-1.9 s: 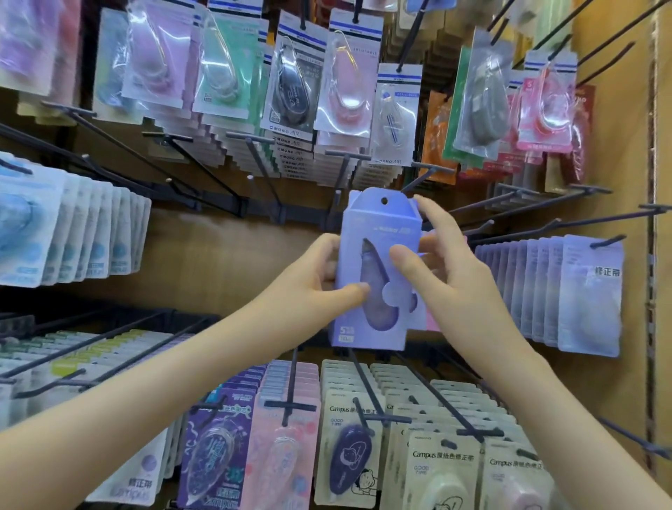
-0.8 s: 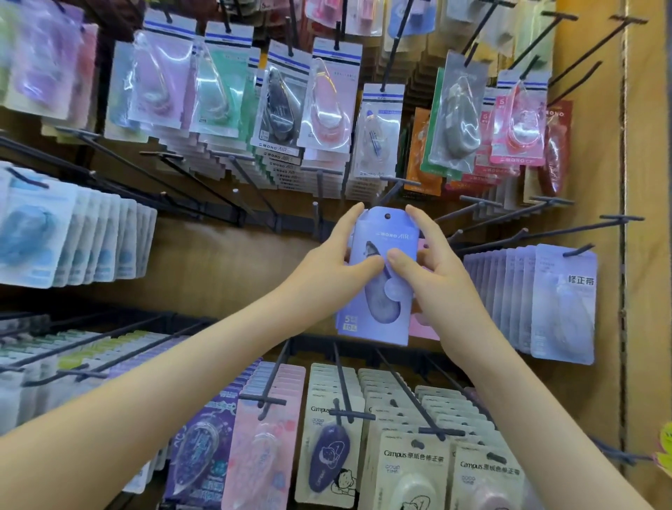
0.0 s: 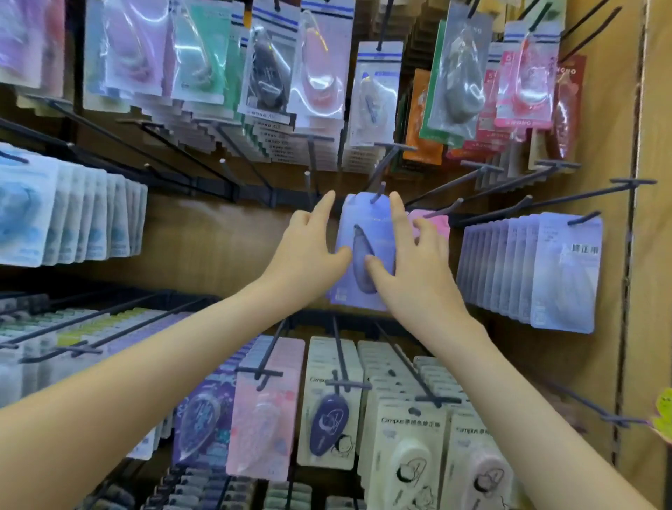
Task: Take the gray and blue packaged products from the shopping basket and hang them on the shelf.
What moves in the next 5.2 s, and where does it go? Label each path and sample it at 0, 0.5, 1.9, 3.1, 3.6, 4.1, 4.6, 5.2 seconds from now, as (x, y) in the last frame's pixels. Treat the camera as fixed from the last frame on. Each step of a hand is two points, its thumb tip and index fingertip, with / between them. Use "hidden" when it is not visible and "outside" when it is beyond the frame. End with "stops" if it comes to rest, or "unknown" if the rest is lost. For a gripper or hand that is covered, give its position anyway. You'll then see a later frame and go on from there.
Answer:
lavender correction tape boxes: (365, 252) (378, 241) stops
teal correction tape boxes: hidden hidden outside hidden hidden hidden outside (101, 470)
left hand: (349, 241)/(334, 185) outside unknown
right hand: (367, 251)/(395, 188) outside outside unknown

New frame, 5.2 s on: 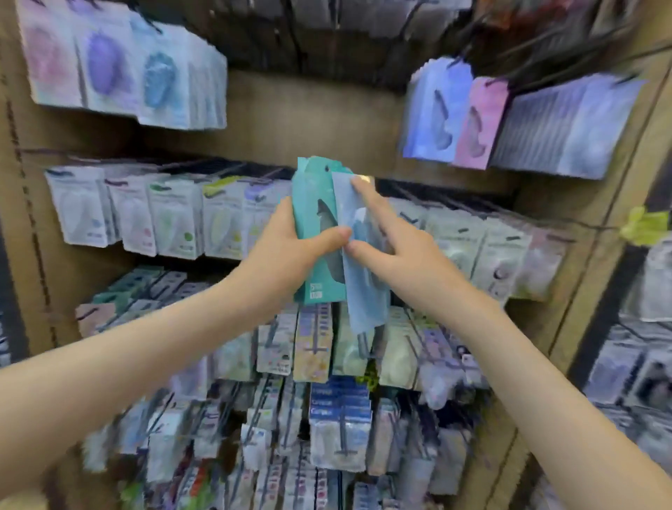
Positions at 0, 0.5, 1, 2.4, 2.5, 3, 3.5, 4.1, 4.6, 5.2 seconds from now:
teal correction tape boxes: (318, 229) (419, 144) (452, 115) (509, 118) (504, 121) (500, 124) (494, 132) (498, 124) (496, 125) (482, 126)
light blue and gray blister pack: (362, 252) (514, 140) (565, 116) (605, 120) (598, 124) (587, 132) (592, 129) (580, 128) (575, 118) (544, 130)
left hand: (345, 231)/(331, 210) (431, 135)/(417, 125) (472, 96)/(455, 94) (527, 96)/(512, 93) (522, 97)/(505, 97) (514, 102)/(497, 103) (507, 105)/(487, 110) (498, 122)/(500, 67) (511, 136)/(491, 71) (495, 119)/(488, 97)
right hand: (342, 236)/(353, 169) (501, 136)/(533, 74) (554, 103)/(586, 51) (587, 110)/(620, 52) (582, 116)/(609, 61) (567, 122)/(596, 67) (572, 121)/(603, 65) (561, 118)/(596, 67) (552, 107)/(585, 53) (516, 127)/(546, 69)

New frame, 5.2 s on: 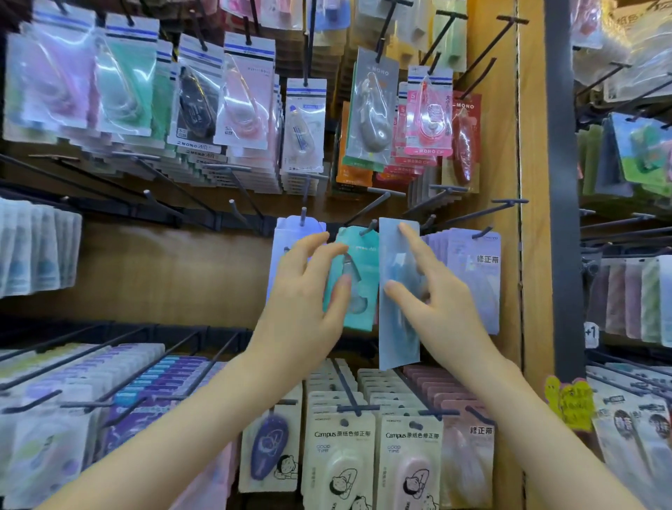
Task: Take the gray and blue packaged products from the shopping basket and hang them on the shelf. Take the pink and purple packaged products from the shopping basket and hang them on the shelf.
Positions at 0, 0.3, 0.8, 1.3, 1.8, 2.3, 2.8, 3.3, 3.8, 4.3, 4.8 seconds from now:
light blue and gray blister pack: (399, 292) (305, 291) (241, 266) (251, 272) (226, 260) hidden hidden hidden hidden hidden hidden
left hand: (347, 276)/(343, 248) (264, 250)/(279, 228) (212, 234)/(227, 216) (173, 253)/(179, 244) (34, 352)/(50, 306) unknown
right hand: (385, 279)/(400, 219) (284, 274)/(299, 201) (212, 243)/(235, 181) (226, 264)/(248, 221) (166, 312)/(185, 242) unknown

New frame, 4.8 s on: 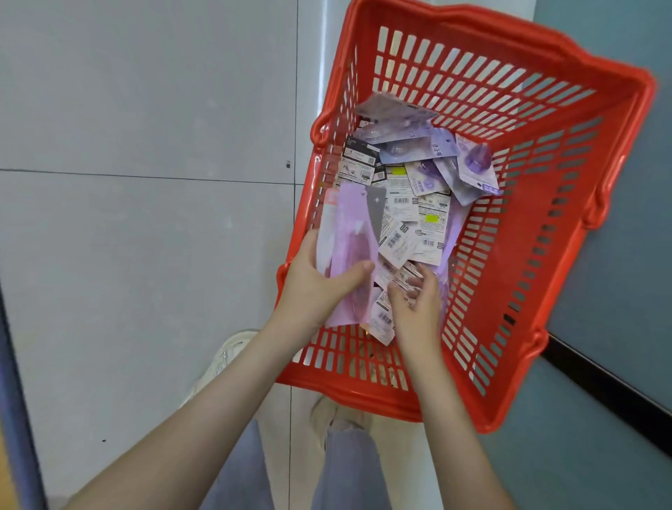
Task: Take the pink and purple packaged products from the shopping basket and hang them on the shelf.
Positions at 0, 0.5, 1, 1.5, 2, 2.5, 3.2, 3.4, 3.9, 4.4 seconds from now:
pink Campus correction tape pack: (328, 233) (341, 241) hidden hidden hidden hidden hidden hidden hidden hidden
pink and gray blister pack: (355, 252) (367, 269) hidden hidden hidden hidden hidden hidden hidden hidden
purple and gray blister pack: (407, 280) (433, 312) hidden hidden hidden hidden hidden hidden hidden hidden
left hand: (367, 266)/(350, 239) (398, 285)/(360, 236) unknown
right hand: (381, 281)/(407, 261) (408, 339)/(465, 299) unknown

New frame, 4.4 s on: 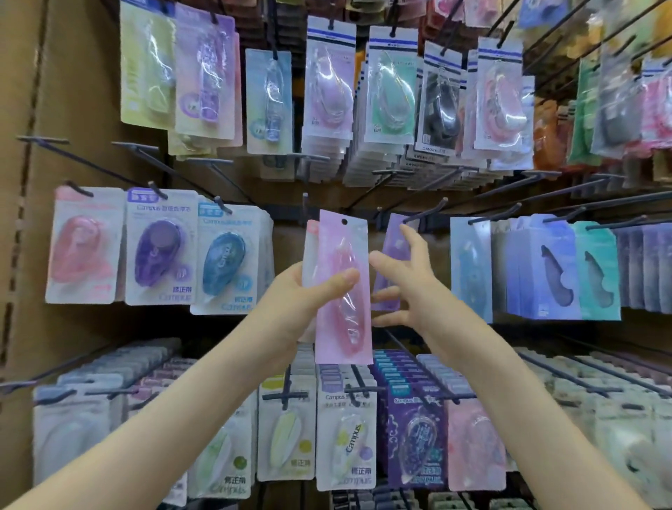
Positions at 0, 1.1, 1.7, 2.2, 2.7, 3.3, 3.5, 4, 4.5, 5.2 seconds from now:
pink Campus correction tape pack: (311, 258) (293, 288) (317, 275) (386, 269) (341, 265) (66, 244) (66, 240) (73, 242) (66, 242) hidden
pink and gray blister pack: (343, 287) (392, 280) (359, 267) (331, 270) (331, 270) (331, 270) (331, 270) (331, 270) (331, 270) hidden
purple and gray blister pack: (394, 258) (410, 243) (410, 243) (410, 243) (410, 243) hidden hidden hidden hidden hidden
left hand: (357, 274)/(351, 266) (310, 289)/(307, 263) (334, 276)/(326, 249) (400, 276)/(390, 249) (353, 281)/(350, 247) (62, 257)/(22, 194) (37, 265)/(31, 213) (49, 282)/(47, 227) (30, 304)/(34, 240) unknown
right hand: (366, 249)/(396, 215) (384, 279)/(389, 227) (344, 281)/(359, 235) (376, 263)/(410, 228) (331, 264)/(361, 195) (67, 232)/(82, 172) (69, 222)/(84, 165) (63, 218)/(94, 172) (38, 248)/(85, 195) unknown

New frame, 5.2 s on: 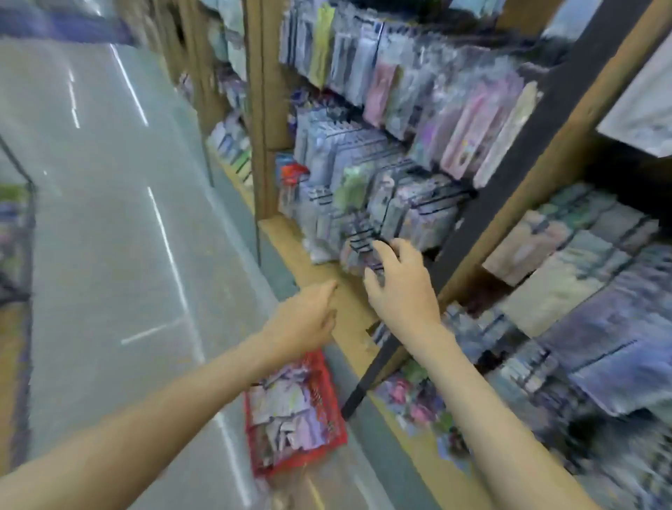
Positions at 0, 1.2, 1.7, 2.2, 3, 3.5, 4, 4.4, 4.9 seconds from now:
light blue and gray blister pack: hidden (259, 389) (259, 394) (270, 372) (324, 244) (631, 217) hidden hidden hidden
purple and gray blister pack: hidden hidden (304, 391) (298, 362) (326, 266) (658, 273) hidden hidden hidden
left hand: (336, 308)/(333, 284) (276, 408)/(261, 390) (273, 411)/(259, 389) (259, 383)/(266, 372) (334, 270)/(322, 256) outside/(635, 251) unknown
right hand: (367, 269)/(375, 242) (282, 412)/(276, 397) (303, 393)/(308, 392) (299, 362)/(299, 361) (332, 246)/(353, 238) outside unknown

